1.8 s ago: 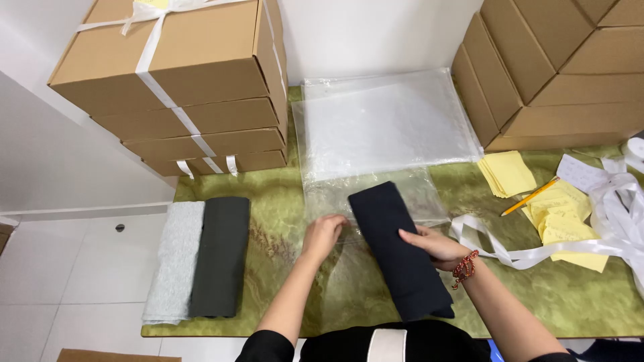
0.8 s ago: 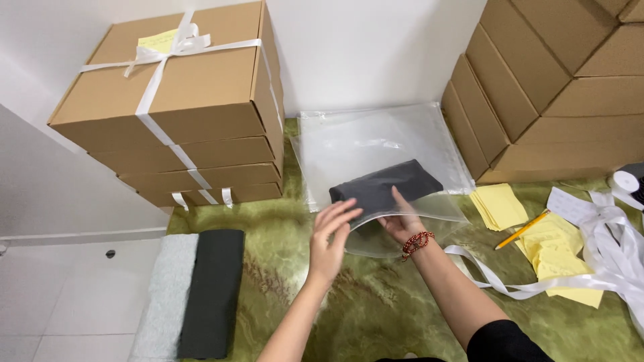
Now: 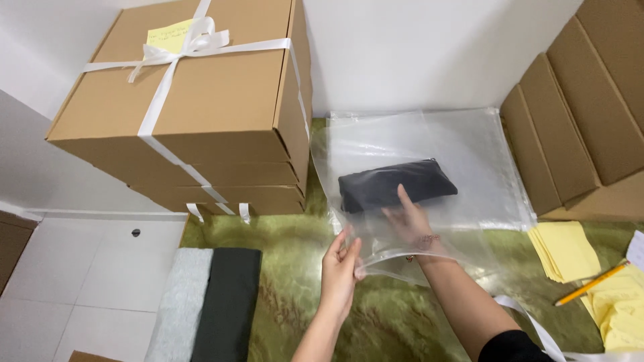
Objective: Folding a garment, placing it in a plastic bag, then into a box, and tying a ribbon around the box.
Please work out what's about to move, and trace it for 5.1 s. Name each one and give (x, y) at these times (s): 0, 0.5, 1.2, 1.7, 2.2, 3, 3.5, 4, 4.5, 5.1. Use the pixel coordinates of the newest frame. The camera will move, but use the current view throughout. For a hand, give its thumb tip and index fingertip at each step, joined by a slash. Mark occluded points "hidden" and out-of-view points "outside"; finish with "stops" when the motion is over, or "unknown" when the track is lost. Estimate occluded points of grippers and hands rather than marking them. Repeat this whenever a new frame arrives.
folded dark navy garment: (396, 185) (368, 135) (371, 142) (370, 151) (399, 185) (402, 177) (402, 175) (404, 164) (400, 165) (399, 171)
clear plastic bag: (397, 201) (389, 192) (389, 205) (388, 210) (405, 258) (408, 246) (409, 238) (412, 230) (399, 220) (401, 238)
left hand: (357, 243)/(348, 227) (349, 244)/(342, 226) (341, 264)/(343, 269) (331, 278)/(328, 276) (336, 276)/(314, 258) (384, 228)/(373, 199) (382, 229)/(370, 202) (385, 193)/(378, 173) (378, 166)/(368, 146) (383, 228)/(376, 203)
right hand: (384, 210)/(395, 182) (372, 142)/(383, 152) (472, 264)/(464, 275) (480, 263)/(480, 261) (499, 300)/(504, 307) (388, 209)/(385, 183) (394, 210)/(394, 189) (399, 195)/(399, 174) (401, 185)/(412, 157) (385, 230)/(389, 208)

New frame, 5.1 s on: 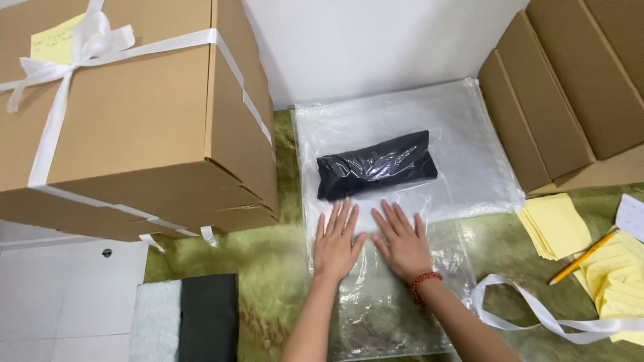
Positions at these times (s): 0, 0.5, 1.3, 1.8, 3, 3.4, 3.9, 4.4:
folded dark navy garment: (376, 166) (376, 166) (376, 166) (383, 169) (384, 224) (392, 251) (392, 244) (399, 269)
clear plastic bag: (387, 241) (384, 256) (394, 253) (400, 249) (392, 275) (397, 292) (396, 282) (407, 309)
left hand: (367, 234)/(357, 206) (365, 317)/(357, 287) (320, 246)/(312, 239) (331, 215)/(326, 212) (313, 294)/(311, 293) (312, 322)/(307, 323) (321, 269)/(320, 270) (362, 276)/(353, 251)
right hand: (370, 235)/(371, 210) (404, 311)/(400, 276) (458, 242)/(464, 246) (483, 194)/(471, 202) (469, 277)/(471, 277) (478, 317)/(481, 320) (459, 263)/(462, 266) (446, 247)/(451, 232)

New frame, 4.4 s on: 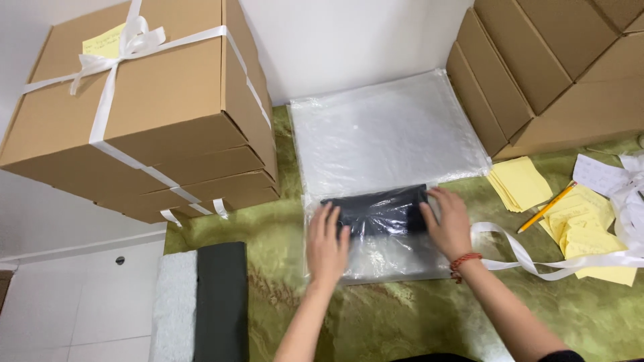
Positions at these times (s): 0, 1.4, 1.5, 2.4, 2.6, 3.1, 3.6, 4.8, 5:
folded dark navy garment: (376, 212) (389, 238) stops
clear plastic bag: (380, 233) (394, 261) stops
brown cardboard mailer box: hidden outside outside outside outside (446, 27) (411, 158) (405, 143) (400, 134)
left hand: (348, 226)/(340, 206) (408, 125)/(419, 103) (396, 123)/(404, 93) (456, 54)/(415, 26) (527, 26)/(442, 18) (299, 155)/(293, 131) (327, 191)/(326, 195) (310, 198)/(313, 196) (308, 196)/(312, 195)
right hand: (421, 204)/(424, 191) outside outside outside (506, 86)/(526, 71) (550, 141)/(524, 133) (477, 204)/(492, 214) outside (412, 20)/(404, 19)

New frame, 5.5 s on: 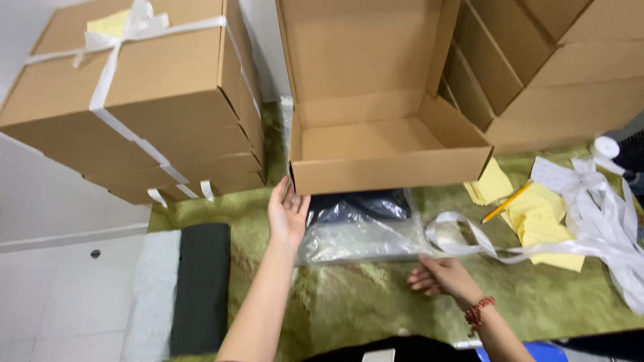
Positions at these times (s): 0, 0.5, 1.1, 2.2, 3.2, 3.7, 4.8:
folded dark navy garment: (358, 206) (359, 205) (373, 261) (366, 268) (391, 166) (378, 165) (371, 177)
clear plastic bag: (360, 227) (360, 223) (379, 282) (369, 289) (389, 170) (378, 171) (371, 185)
brown cardboard mailer box: (377, 126) (378, 133) (375, 157) (375, 101) (375, 101) (375, 101) (374, 125)
left hand: (284, 184)/(285, 177) (281, 180)/(285, 168) (288, 204)/(289, 195) (299, 262)/(299, 263) (309, 151)/(309, 154) (320, 153)/(316, 159) (295, 212)/(298, 183)
right hand: (419, 254)/(413, 275) (384, 249)/(384, 256) (440, 342)/(445, 348) (424, 263)/(429, 262) (461, 128)/(462, 129) (432, 134)/(431, 135) (452, 68)/(459, 55)

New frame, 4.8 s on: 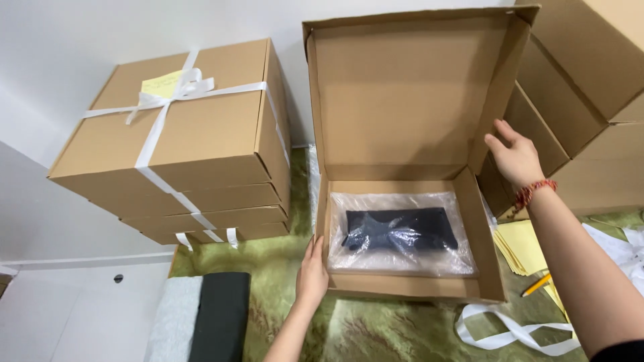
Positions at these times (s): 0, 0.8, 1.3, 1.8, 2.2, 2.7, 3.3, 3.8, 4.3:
brown cardboard mailer box: (404, 191) (409, 251) (407, 262) (404, 256) (415, 244) (421, 203) (421, 185) (407, 215) (404, 236)
left hand: (316, 267)/(320, 237) (302, 268)/(304, 254) (262, 295)/(281, 280) (309, 298)/(308, 270) (274, 257)/(301, 235) (281, 202)/(298, 175) (308, 201)/(294, 179) (288, 237)/(299, 231) (310, 268)/(304, 258)
right hand: (489, 137)/(496, 122) (538, 220)/(581, 177) (536, 320)/(520, 309) (500, 324)/(485, 314) (532, 289)/(523, 245) (563, 208)/(551, 173) (510, 198)/(562, 157) (525, 218)/(504, 217) (496, 277)/(484, 273)

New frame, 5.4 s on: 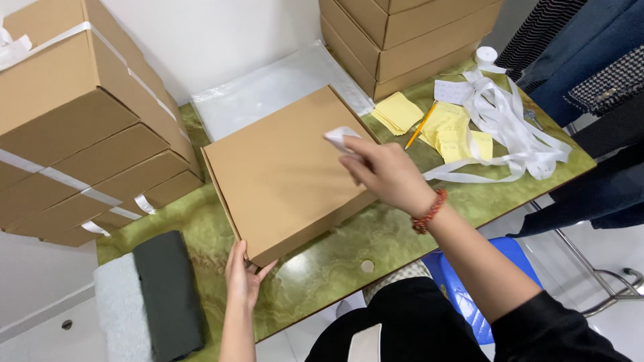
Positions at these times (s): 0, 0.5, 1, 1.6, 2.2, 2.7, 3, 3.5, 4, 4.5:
white satin ribbon: (438, 174) (381, 206) (367, 200) (344, 204) (331, 238) (313, 262) (260, 296) (215, 313) (259, 254) (278, 170)
left hand: (244, 242)/(240, 236) (300, 234)/(245, 194) (277, 153)/(304, 174) (126, 118)/(163, 126) (25, 174)/(41, 167) (108, 180)/(156, 165) (75, 211)/(149, 182) (181, 200)/(250, 169) (227, 178)/(257, 152) (182, 211)/(213, 208)
right hand: (343, 160)/(351, 165) (243, 229)/(219, 216) (379, 188)/(371, 177) (364, 233)/(366, 216) (364, 264)/(353, 219) (367, 250)/(370, 249) (272, 325)/(269, 323) (266, 237)/(243, 226) (263, 202)/(254, 188) (347, 140)/(362, 152)

